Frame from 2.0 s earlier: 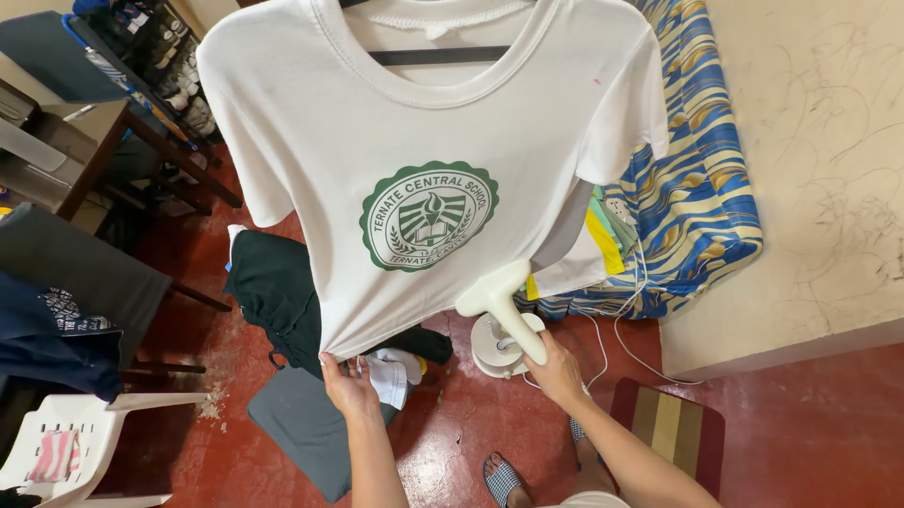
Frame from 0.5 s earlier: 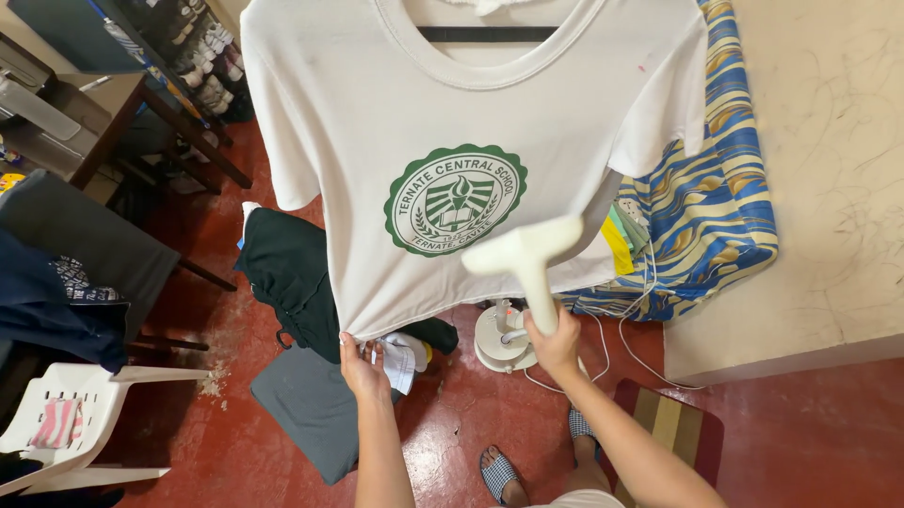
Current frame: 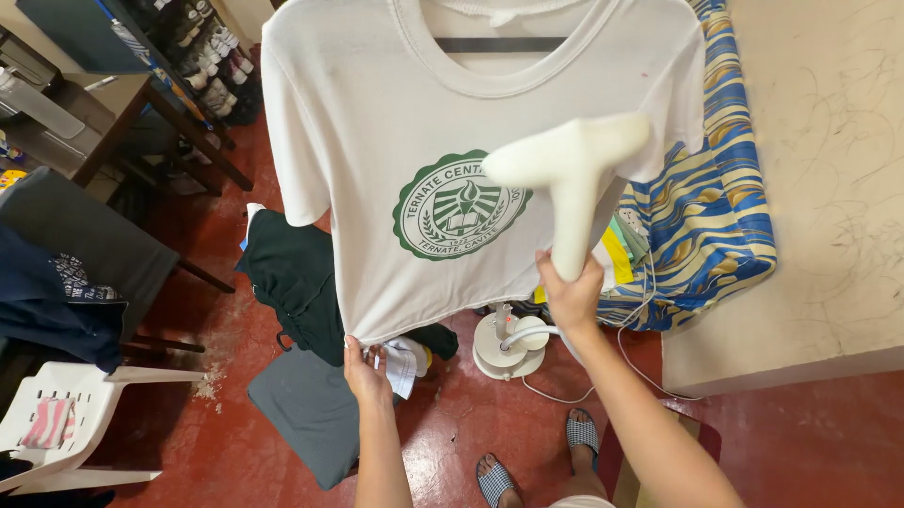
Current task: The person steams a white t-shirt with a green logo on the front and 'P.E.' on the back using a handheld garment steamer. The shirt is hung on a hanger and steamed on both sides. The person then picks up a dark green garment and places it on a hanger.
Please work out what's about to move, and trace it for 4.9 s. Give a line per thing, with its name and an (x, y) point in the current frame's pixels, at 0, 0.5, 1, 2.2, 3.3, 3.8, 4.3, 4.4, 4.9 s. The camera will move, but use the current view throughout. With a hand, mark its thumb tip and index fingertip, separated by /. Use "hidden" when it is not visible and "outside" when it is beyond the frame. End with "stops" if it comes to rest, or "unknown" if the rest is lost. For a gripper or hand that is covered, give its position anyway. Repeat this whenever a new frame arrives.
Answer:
white t-shirt with green print: (466, 162) (467, 160) (469, 166) (475, 160) (349, 178) (414, 159) (443, 143) (442, 153) (419, 151)
white handheld steamer head: (572, 176) (491, 290) (492, 285) (474, 306) (554, 247) (576, 202) (596, 216) stops
left hand: (346, 337)/(357, 329) (348, 336)/(360, 330) (348, 339)/(360, 332) (352, 342)/(363, 336) (153, 385)/(161, 361) (343, 317)/(318, 333) (481, 275)/(463, 272) (475, 280)/(461, 281) (446, 301)/(426, 317)
right hand: (539, 253)/(546, 257) (497, 342)/(510, 337) (499, 340)/(512, 332) (498, 360)/(511, 346) (582, 322)/(594, 312) (583, 283)/(595, 276) (603, 295)/(616, 280) (603, 287)/(615, 272) (608, 287)/(621, 270)

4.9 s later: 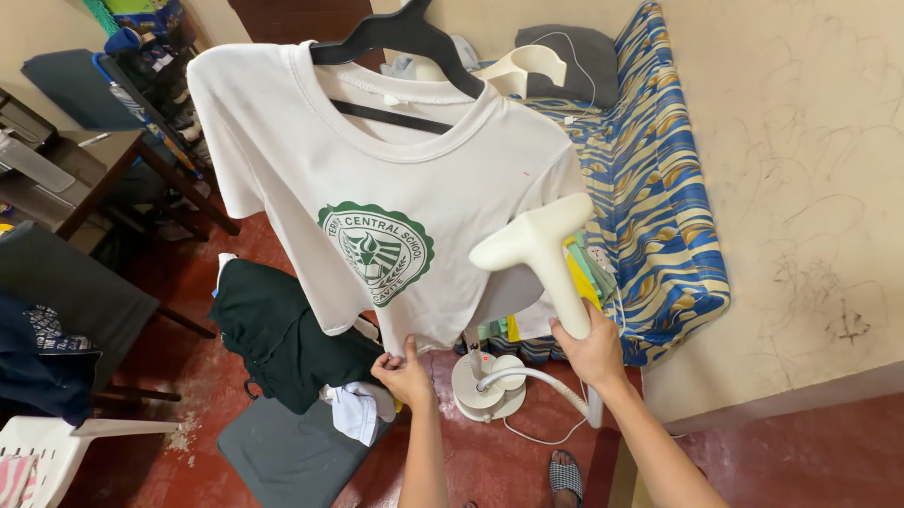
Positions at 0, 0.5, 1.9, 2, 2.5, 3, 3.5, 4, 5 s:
white t-shirt with green print: (384, 198) (381, 202) (352, 196) (355, 194) (367, 200) (362, 200) (364, 203) (362, 205) (461, 222)
white handheld steamer head: (544, 251) (535, 266) (509, 252) (522, 256) (522, 316) (525, 260) (533, 314) (528, 240) (673, 259)
left hand: (412, 339)/(393, 356) (338, 354)/(338, 346) (265, 359)/(267, 354) (265, 360)/(265, 355) (272, 362)/(273, 357) (286, 363)/(287, 357) (292, 364)/(292, 358) (307, 366)/(305, 360) (516, 370)/(521, 371)
right hand: (552, 320)/(564, 304) (551, 333)/(563, 317) (531, 315)/(545, 307) (542, 322)/(554, 309) (545, 352)/(557, 334) (550, 321)/(564, 308) (558, 362)/(571, 346) (549, 303)/(562, 287) (616, 323)/(625, 321)

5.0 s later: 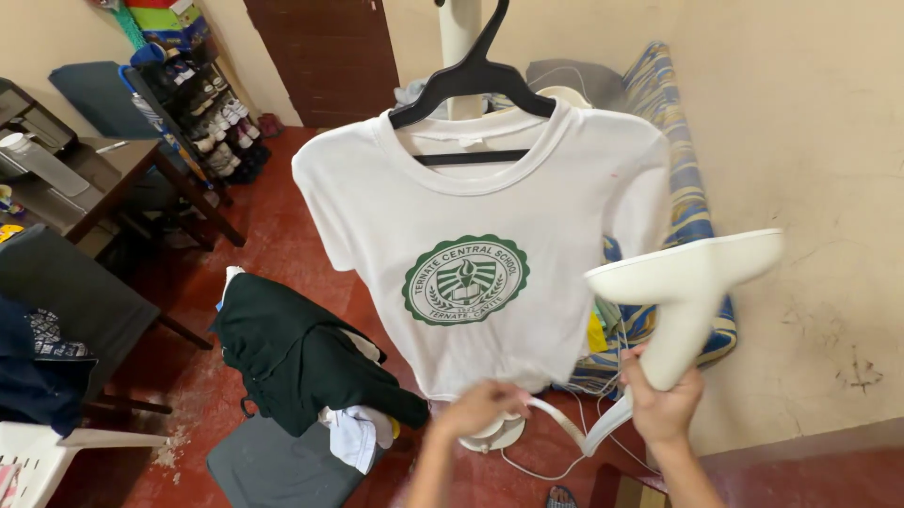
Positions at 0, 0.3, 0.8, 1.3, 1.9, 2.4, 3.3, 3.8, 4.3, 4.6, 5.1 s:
white t-shirt with green print: (473, 247) (462, 239) (483, 227) (473, 234) (466, 248) (445, 246) (443, 246) (470, 257) (477, 255) (543, 239) (526, 421)
black plastic hanger: (473, 78) (473, 78) (473, 78) (473, 78) (473, 78) (473, 78) (473, 78) (473, 78) (472, 86) (473, 54) (322, 368)
white handheld steamer head: (685, 294) (561, 278) (430, 273) (414, 276) (422, 278) (361, 270) (464, 263) (572, 226) (623, 228) (685, 229) (661, 238)
left hand: (523, 398)/(527, 399) (310, 264)/(294, 260) (242, 302)/(246, 296) (239, 319)/(247, 327) (258, 344)/(247, 274) (203, 311)/(165, 277) (223, 327)/(176, 284) (379, 276)/(367, 250) (568, 133)/(511, 87) (575, 102)/(516, 55) (405, 380)/(362, 387)
right hand: (627, 355)/(636, 354) (557, 355)/(568, 347) (468, 356)/(479, 335) (450, 355)/(467, 340) (451, 360)/(467, 343) (414, 345)/(432, 327) (487, 346)/(506, 332) (559, 313)/(572, 310) (608, 313)/(617, 311) (643, 307)/(651, 301) (623, 318)/(632, 314)

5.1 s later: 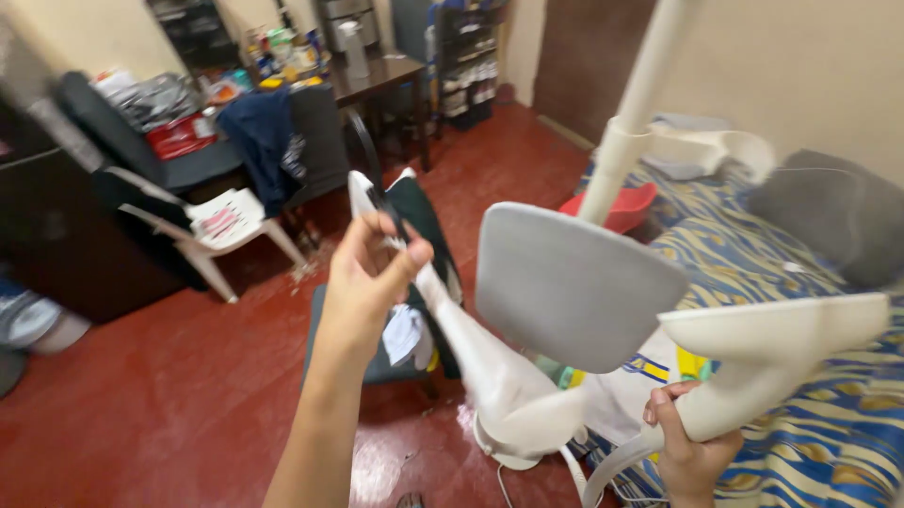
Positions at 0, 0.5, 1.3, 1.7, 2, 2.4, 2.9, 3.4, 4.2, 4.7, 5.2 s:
white t-shirt with green print: (487, 360) (349, 432) (573, 237) (600, 236) (601, 233) (599, 243) (560, 230) (563, 230) (569, 236) stops
black plastic hanger: (384, 205) (313, 378) (599, 61) (663, 77) (677, 82) stops
white handheld steamer head: (763, 353) (524, 341) (791, 418) (754, 411) (661, 315) (561, 221) (502, 200) (499, 232) (482, 232) (458, 200) (473, 184)
left hand: (424, 250)/(398, 237) (302, 416)/(297, 390) (548, 79)/(561, 52) (616, 89)/(634, 53) (514, 169)/(513, 86) (430, 180)/(439, 174) (372, 152)/(391, 159) (372, 155)/(391, 167) (371, 163)/(384, 169) (364, 165)/(377, 171) (363, 168)/(377, 175)
right hand: (659, 395)/(671, 399) (529, 407)/(537, 393) (661, 430)/(674, 433) (642, 434)/(656, 435) (593, 379)/(607, 381) (524, 296)/(546, 294) (477, 270)/(496, 276) (477, 298)/(497, 306) (473, 301)/(491, 305) (457, 276)/(474, 274) (467, 265)/(487, 265)

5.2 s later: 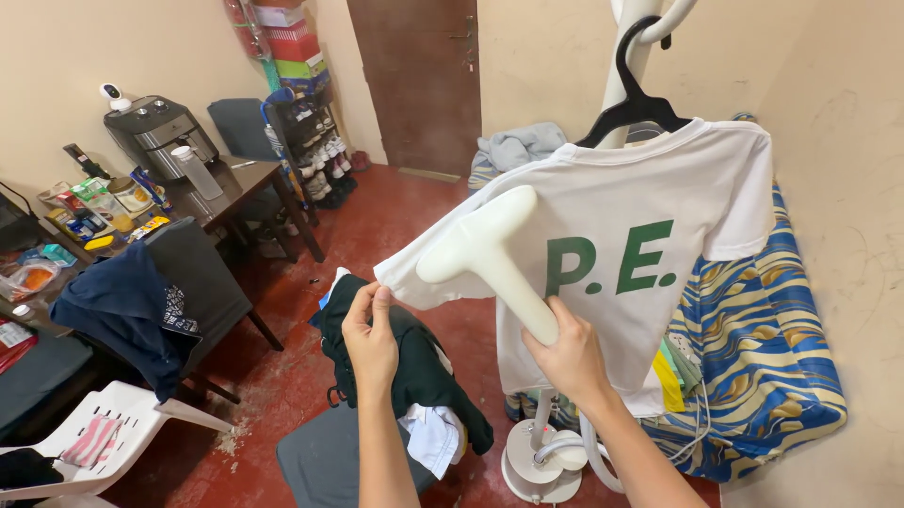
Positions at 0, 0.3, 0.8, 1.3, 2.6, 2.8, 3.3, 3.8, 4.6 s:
white t-shirt with green print: (607, 257) (606, 258) (616, 248) (604, 251) (604, 247) (604, 244) (601, 240) (600, 240) (578, 249)
white handheld steamer head: (490, 254) (528, 283) (568, 261) (548, 339) (552, 389) (556, 348) (541, 360) (559, 327) (553, 315)
left hand: (382, 288)/(392, 288) (381, 288)/(394, 290) (381, 284)/(395, 281) (371, 284)/(386, 278) (474, 281)/(474, 278) (471, 278)/(473, 285) (462, 279)/(467, 286) (462, 311)/(462, 300) (510, 380)/(493, 376)
right hand: (527, 329)/(543, 319) (561, 349)/(574, 341) (589, 330)/(605, 326) (578, 398)/(590, 382) (577, 450)/(589, 437) (561, 404)/(577, 395) (553, 413)/(569, 404) (555, 378)/(570, 371) (562, 359)/(573, 353)

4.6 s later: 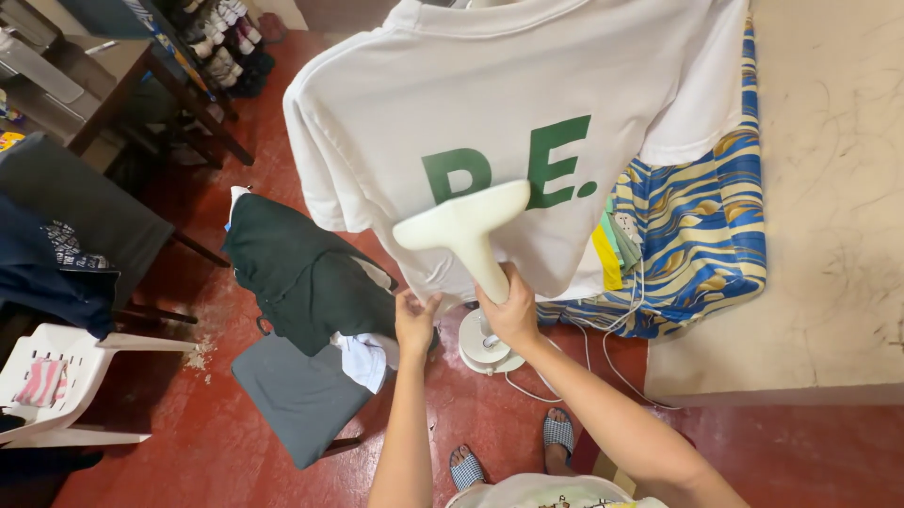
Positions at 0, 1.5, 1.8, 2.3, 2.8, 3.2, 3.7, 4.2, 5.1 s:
white t-shirt with green print: (506, 141) (423, 163) (438, 155) (445, 151) (447, 154) (455, 150) (481, 150) (495, 150) (492, 142)
white handheld steamer head: (468, 233) (532, 201) (528, 234) (546, 283) (541, 241) (543, 285) (459, 219) (467, 278) (454, 224)
left hand: (439, 296)/(422, 293) (378, 337)/(376, 330) (398, 336)/(405, 326) (474, 309)/(457, 302) (506, 312)/(509, 320) (431, 311)/(434, 300) (418, 321)/(416, 314) stops
right hand: (478, 281)/(491, 273) (560, 262)/(569, 247) (553, 285)/(563, 269) (571, 329)/(580, 314) (553, 284)/(564, 269) (566, 327)/(573, 309) (471, 276)/(484, 264) (478, 325)/(492, 316) (459, 283)/(471, 279)

